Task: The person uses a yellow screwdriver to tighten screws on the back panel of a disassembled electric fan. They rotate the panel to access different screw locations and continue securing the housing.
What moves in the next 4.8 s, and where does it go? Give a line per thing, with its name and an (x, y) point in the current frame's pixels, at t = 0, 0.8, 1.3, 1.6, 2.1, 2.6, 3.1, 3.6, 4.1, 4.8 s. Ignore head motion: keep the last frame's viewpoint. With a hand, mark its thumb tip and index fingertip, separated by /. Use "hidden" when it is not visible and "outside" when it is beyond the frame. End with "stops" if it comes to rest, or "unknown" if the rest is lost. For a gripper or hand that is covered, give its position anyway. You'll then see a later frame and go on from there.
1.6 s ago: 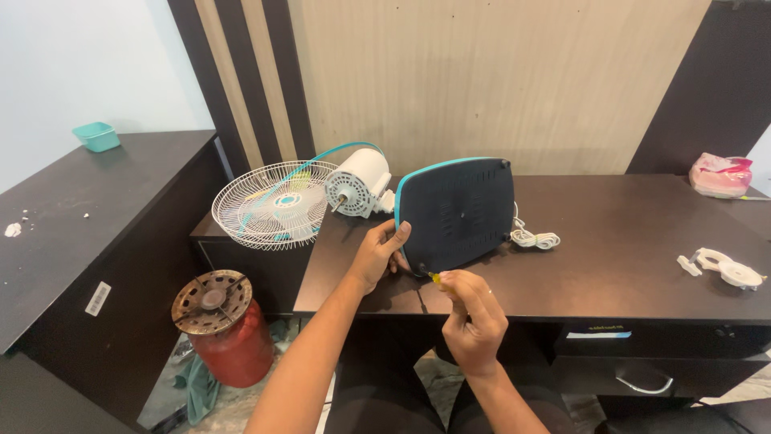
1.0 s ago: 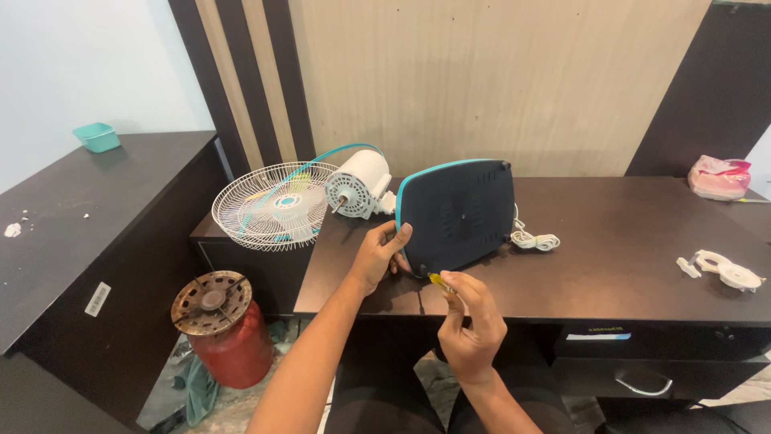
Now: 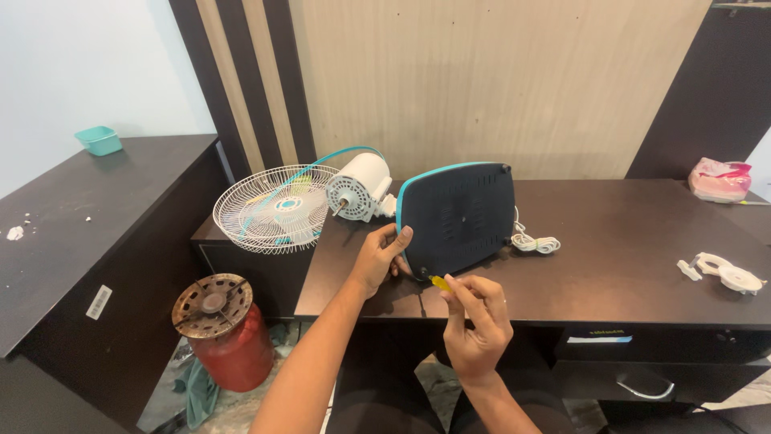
yellow screwdriver: (441, 283) (445, 279) (444, 280) (440, 284) (447, 279) (448, 276) (445, 278) (445, 283) (457, 277) (460, 279)
right hand: (444, 288)/(447, 275) (448, 290)/(453, 269) (449, 287)/(452, 268) (445, 289)/(445, 275) (451, 286)/(454, 270) (454, 285)/(456, 268) (451, 287)/(449, 279) (443, 286)/(457, 280) (453, 280)/(475, 251) (458, 281)/(469, 271)

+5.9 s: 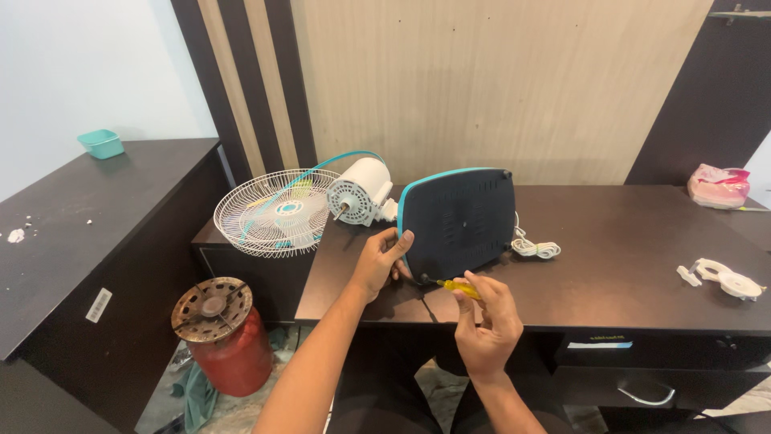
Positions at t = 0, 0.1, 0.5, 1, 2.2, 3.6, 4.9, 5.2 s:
yellow screwdriver: (457, 286) (456, 285) (453, 287) (492, 293) (443, 286) (476, 285) (467, 286) (465, 286)
left hand: (411, 233)/(413, 247) (411, 234)/(414, 247) (411, 233)/(414, 247) (410, 234)/(414, 248) (410, 235)/(409, 250) (425, 276)/(418, 229) stops
right hand: (458, 288)/(466, 273) (461, 287)/(467, 272) (450, 291)/(458, 277) (488, 282)/(493, 262) (422, 283)/(430, 283) (478, 271)/(468, 281) (456, 281)/(453, 281) (448, 285)/(458, 281)

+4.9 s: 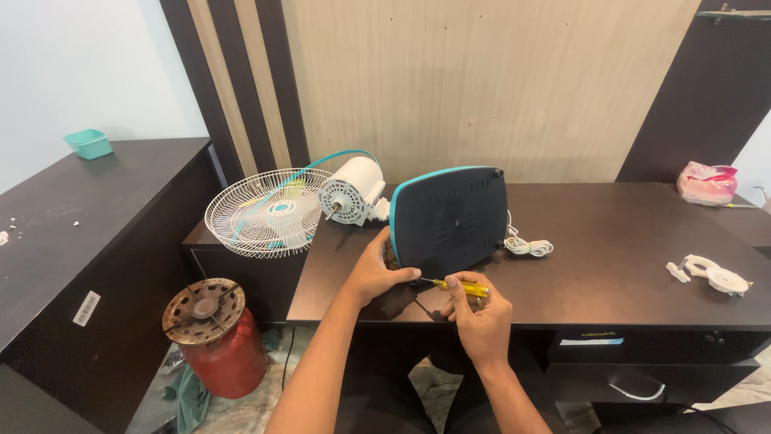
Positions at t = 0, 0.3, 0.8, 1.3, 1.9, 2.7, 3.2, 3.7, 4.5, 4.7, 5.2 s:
yellow screwdriver: (460, 286) (458, 286) (455, 284) (455, 283) (454, 284) (451, 281) (479, 311) (466, 305) (447, 296) stops
left hand: (419, 275)/(412, 231) (418, 275)/(411, 230) (417, 277)/(411, 230) (416, 277)/(411, 230) (416, 277)/(409, 226) (416, 277)/(409, 225) (417, 272)/(412, 232) (413, 251)/(411, 230) (404, 241)/(403, 242) (409, 248)/(410, 230) (410, 248)/(410, 233)
right hand: (449, 280)/(446, 281) (441, 284)/(451, 281) (444, 287)/(460, 270) (454, 287)/(464, 268) (455, 289)/(475, 260) (460, 287)/(471, 264) (488, 283)/(476, 270) (410, 279)/(426, 273) stops

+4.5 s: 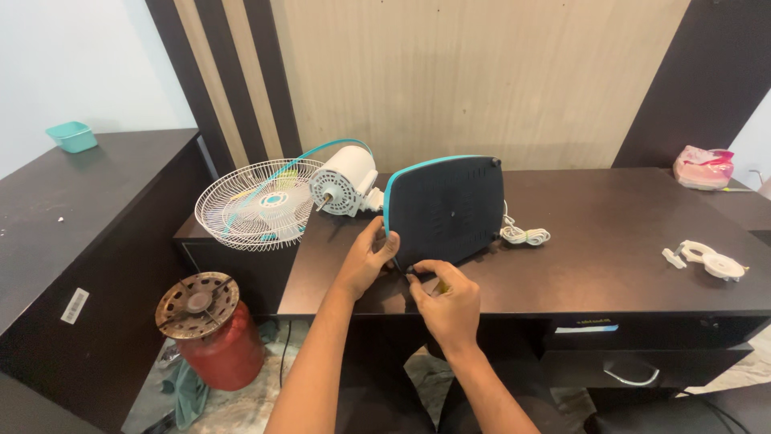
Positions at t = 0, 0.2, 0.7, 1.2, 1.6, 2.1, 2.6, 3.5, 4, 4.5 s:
yellow screwdriver: (443, 288) (443, 287) (439, 286) hidden hidden hidden hidden (446, 288) (451, 289) (461, 294)
small black rubber foot: (411, 270) (412, 270) (411, 271) (412, 271) (412, 271) (412, 271) (412, 275) (425, 272) (426, 271) (431, 263)
left hand: (399, 233)/(398, 234) (405, 240)/(405, 222) (405, 240)/(406, 225) (407, 240)/(407, 226) (407, 240)/(407, 227) (408, 240)/(408, 228) (410, 240)/(409, 233) (411, 241)/(410, 234) (410, 240)/(380, 208) (424, 272)/(420, 260)
right hand: (413, 278)/(417, 266) (414, 280)/(419, 264) (411, 274)/(417, 268) (406, 279)/(418, 267) (412, 277)/(413, 268) (408, 280)/(417, 264) (415, 281)/(411, 272) (427, 277)/(422, 268) (427, 278)/(423, 267) (433, 270)/(433, 254)

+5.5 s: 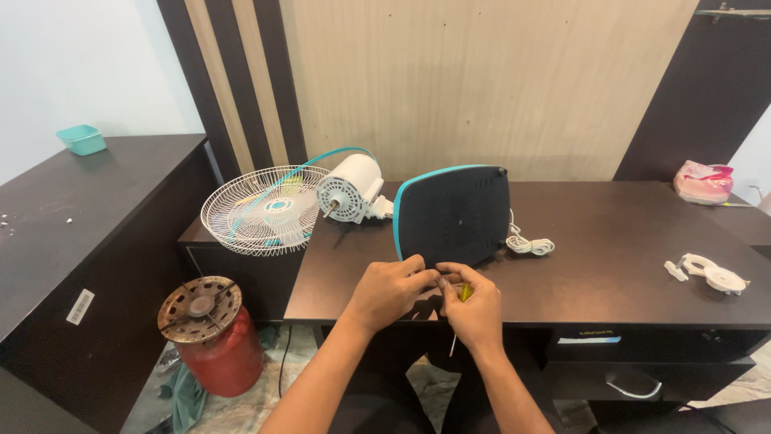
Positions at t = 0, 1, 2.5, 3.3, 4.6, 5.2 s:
yellow screwdriver: (463, 301) (460, 302) (463, 299) (460, 298) hidden outside
small black rubber foot: (440, 276) (433, 279) (430, 280) (434, 280) outside outside
left hand: (431, 285)/(428, 279) (430, 276)/(424, 274) (433, 287)/(429, 276) (432, 286)/(429, 278) (395, 240)/(388, 222) (428, 270)/(406, 234)
right hand: (440, 281)/(435, 266) (437, 284)/(431, 269) (434, 282)/(431, 282) (439, 279)/(439, 280) outside outside

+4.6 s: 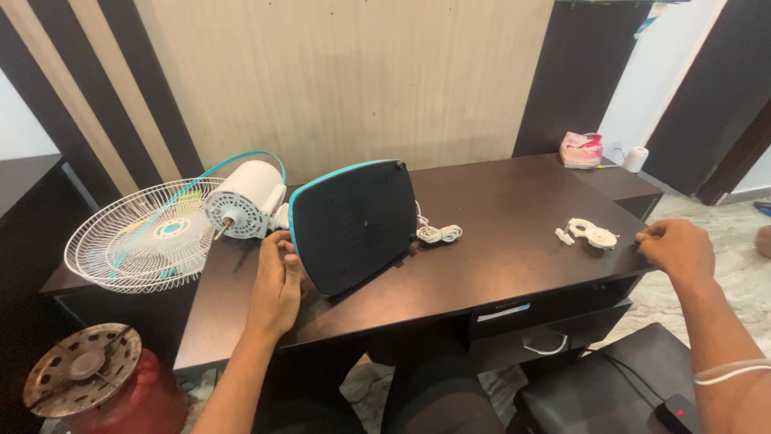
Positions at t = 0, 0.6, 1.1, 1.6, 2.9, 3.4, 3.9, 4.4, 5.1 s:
yellow screwdriver: hidden (680, 255) (506, 237) (451, 267) (431, 275) (425, 281) stops
fan body with black and teal base: (354, 225) (355, 221) (348, 229) (330, 230) stops
left hand: (294, 255)/(289, 233) (339, 278)/(312, 242) (321, 276)/(312, 246) (297, 251)/(288, 240) (315, 265)/(288, 241) stops
right hand: (640, 238)/(646, 235) (664, 203)/(672, 205) (497, 225)/(499, 215) (421, 251)/(436, 263) (418, 269)/(421, 269) (410, 274)/(419, 271) (412, 280)/(421, 273) stops

